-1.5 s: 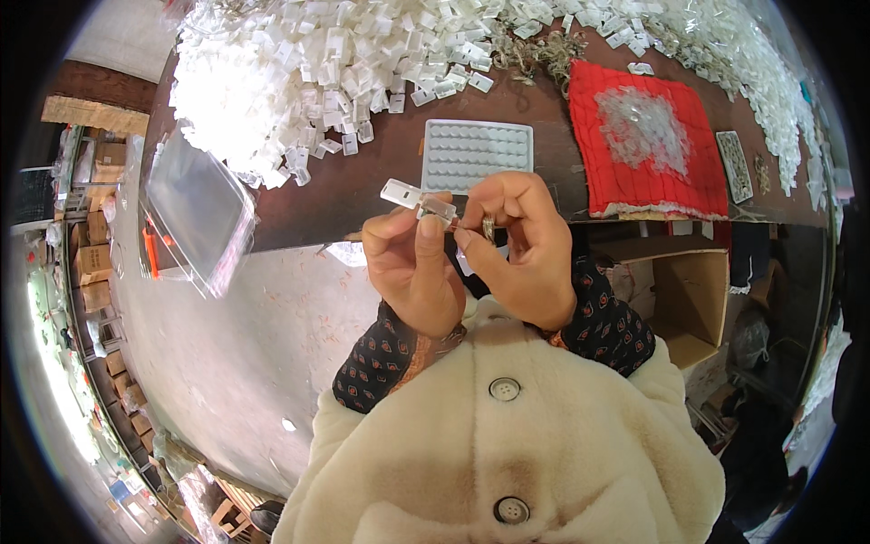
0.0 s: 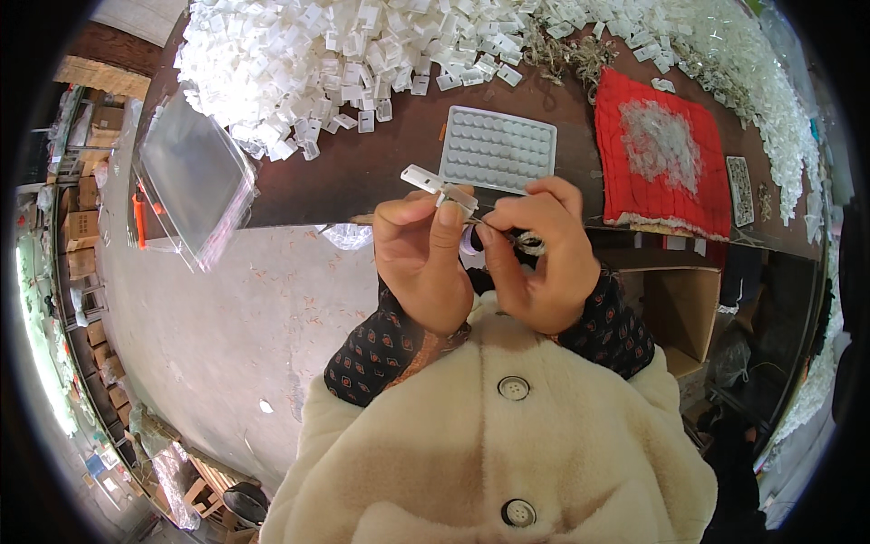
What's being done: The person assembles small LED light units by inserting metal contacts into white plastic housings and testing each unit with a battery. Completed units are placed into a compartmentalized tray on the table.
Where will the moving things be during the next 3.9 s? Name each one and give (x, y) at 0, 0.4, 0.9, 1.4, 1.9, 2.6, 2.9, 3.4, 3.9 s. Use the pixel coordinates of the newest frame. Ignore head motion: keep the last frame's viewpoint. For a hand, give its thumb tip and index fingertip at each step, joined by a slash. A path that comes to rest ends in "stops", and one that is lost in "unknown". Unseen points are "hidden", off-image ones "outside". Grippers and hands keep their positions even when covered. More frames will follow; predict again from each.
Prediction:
small coil of silver LED wire: (527, 242) (517, 261) (498, 266) (510, 266) (523, 266) (496, 246) (499, 247) (504, 249) (482, 266)
right hand: (487, 231)/(499, 209) (494, 232)/(473, 215) (497, 234)/(462, 201) (481, 246)/(483, 235) (496, 218)/(479, 220) (503, 223)/(493, 213) (486, 246)/(494, 247) (507, 203)/(495, 211) (483, 241)/(499, 220)

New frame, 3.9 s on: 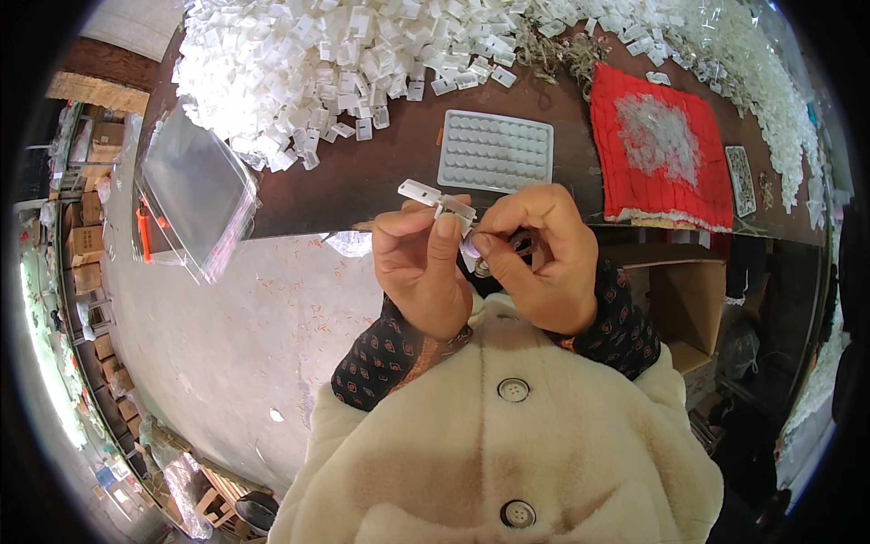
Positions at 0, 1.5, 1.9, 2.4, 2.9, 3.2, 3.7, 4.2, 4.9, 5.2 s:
white plastic housing with open lid: (438, 201) (430, 199) (428, 202) (430, 198) (429, 206) (429, 203) (419, 202) (422, 198) (419, 201) (428, 216)
small coil of silver LED wire: (483, 268) (507, 251) (509, 211) (489, 204) (507, 227) (503, 225) (496, 223) (492, 228) (484, 236) (482, 238)
left hand: (441, 225)/(427, 215) (435, 221)/(423, 212) (432, 226)/(420, 214) (431, 220)/(418, 211) (435, 236)/(419, 220) (438, 225)/(416, 215) (427, 228)/(409, 215) (430, 219)/(412, 211) (429, 225)/(410, 214) (438, 246)/(416, 226)
right hand: (483, 243)/(497, 222) (485, 235)/(487, 210) (487, 240)/(478, 185) (486, 230)/(484, 215) (482, 244)/(470, 202) (486, 235)/(488, 213) (471, 258)/(465, 200) (481, 246)/(476, 229) (478, 240)/(475, 218) (480, 242)/(458, 220)

